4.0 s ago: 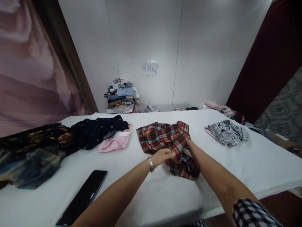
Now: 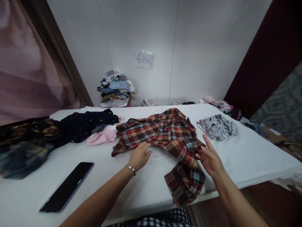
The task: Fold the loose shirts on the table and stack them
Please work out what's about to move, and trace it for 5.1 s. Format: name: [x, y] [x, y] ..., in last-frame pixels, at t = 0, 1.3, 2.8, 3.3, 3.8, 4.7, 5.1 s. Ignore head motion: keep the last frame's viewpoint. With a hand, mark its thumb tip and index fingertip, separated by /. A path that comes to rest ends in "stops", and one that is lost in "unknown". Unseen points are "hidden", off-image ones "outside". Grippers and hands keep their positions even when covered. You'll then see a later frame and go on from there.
red and brown plaid shirt: [164, 137] [159, 137] [157, 134] [152, 130] [149, 129] [157, 133] [158, 134]
left hand: [151, 151]/[153, 146] [137, 128]/[137, 131] [114, 152]/[121, 151] [113, 143]/[114, 145] unknown
right hand: [202, 147]/[204, 135] [184, 145]/[182, 141] [242, 155]/[232, 143] [229, 117]/[222, 111] [193, 132]/[195, 129] [206, 143]/[206, 137] [208, 141]/[208, 135]

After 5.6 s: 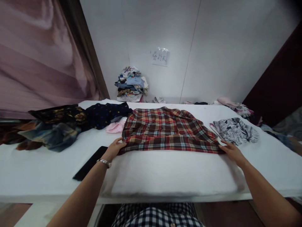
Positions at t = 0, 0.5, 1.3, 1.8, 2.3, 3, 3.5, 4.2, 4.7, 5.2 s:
red and brown plaid shirt: [166, 131] [163, 131] [161, 131] [160, 130] [159, 128] [161, 128] [162, 130] [157, 131] [159, 128] [161, 129]
left hand: [125, 144]/[125, 139] [126, 140]/[120, 135] [125, 126]/[125, 125] [127, 128]/[127, 128] [130, 128]/[128, 125] [127, 143]/[130, 144] [123, 143]/[121, 142] [114, 141]/[116, 134] [162, 132]/[162, 135] [177, 136]/[171, 128]
right hand: [219, 146]/[219, 142] [219, 143]/[218, 139] [182, 132]/[181, 132] [180, 129]/[179, 130] [183, 131]/[181, 127] [219, 141]/[215, 138] [210, 134]/[206, 132] [188, 114]/[186, 116] [173, 145]/[172, 147] [176, 157]/[173, 155]

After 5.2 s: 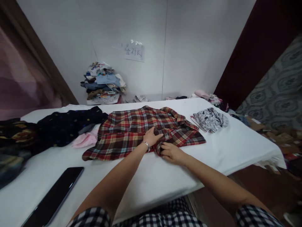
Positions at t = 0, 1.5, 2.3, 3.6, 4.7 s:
red and brown plaid shirt: [144, 131] [145, 132] [142, 131] [141, 130] [150, 134]
left hand: [162, 135]/[155, 128] [116, 142]/[116, 138] [114, 147]/[117, 142] [116, 145]/[114, 144] [117, 121]/[114, 119]
right hand: [163, 158]/[160, 156] [194, 138]/[189, 133] [201, 140]/[198, 138] [200, 132]/[199, 133] [179, 142]/[176, 134]

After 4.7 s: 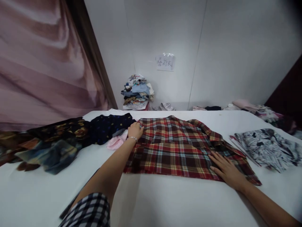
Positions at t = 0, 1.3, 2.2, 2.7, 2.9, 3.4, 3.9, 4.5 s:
red and brown plaid shirt: [175, 149] [169, 148] [167, 151] [173, 149] [170, 149] [163, 149] [170, 150] [179, 144]
left hand: [144, 128]/[141, 126] [154, 132]/[150, 130] stops
right hand: [212, 169]/[208, 156] [201, 137]/[196, 136] [178, 114]/[179, 111] [191, 100]/[193, 95] [196, 103]/[198, 99] [177, 161]/[171, 157] [202, 163]/[192, 153] [213, 113]/[212, 110]

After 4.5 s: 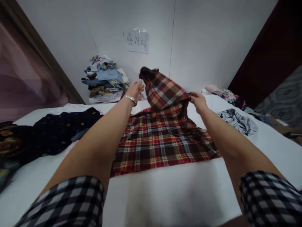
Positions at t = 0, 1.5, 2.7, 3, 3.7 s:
red and brown plaid shirt: [158, 136] [146, 143] [146, 131] [147, 133] [146, 134]
left hand: [141, 82]/[141, 83] [109, 179]/[115, 180] [126, 143]/[127, 139] [119, 149]/[121, 150] [113, 158]/[117, 158]
right hand: [189, 100]/[187, 96] [198, 157]/[192, 156] [190, 134]/[185, 131] [196, 139]/[192, 139] [200, 143]/[197, 144]

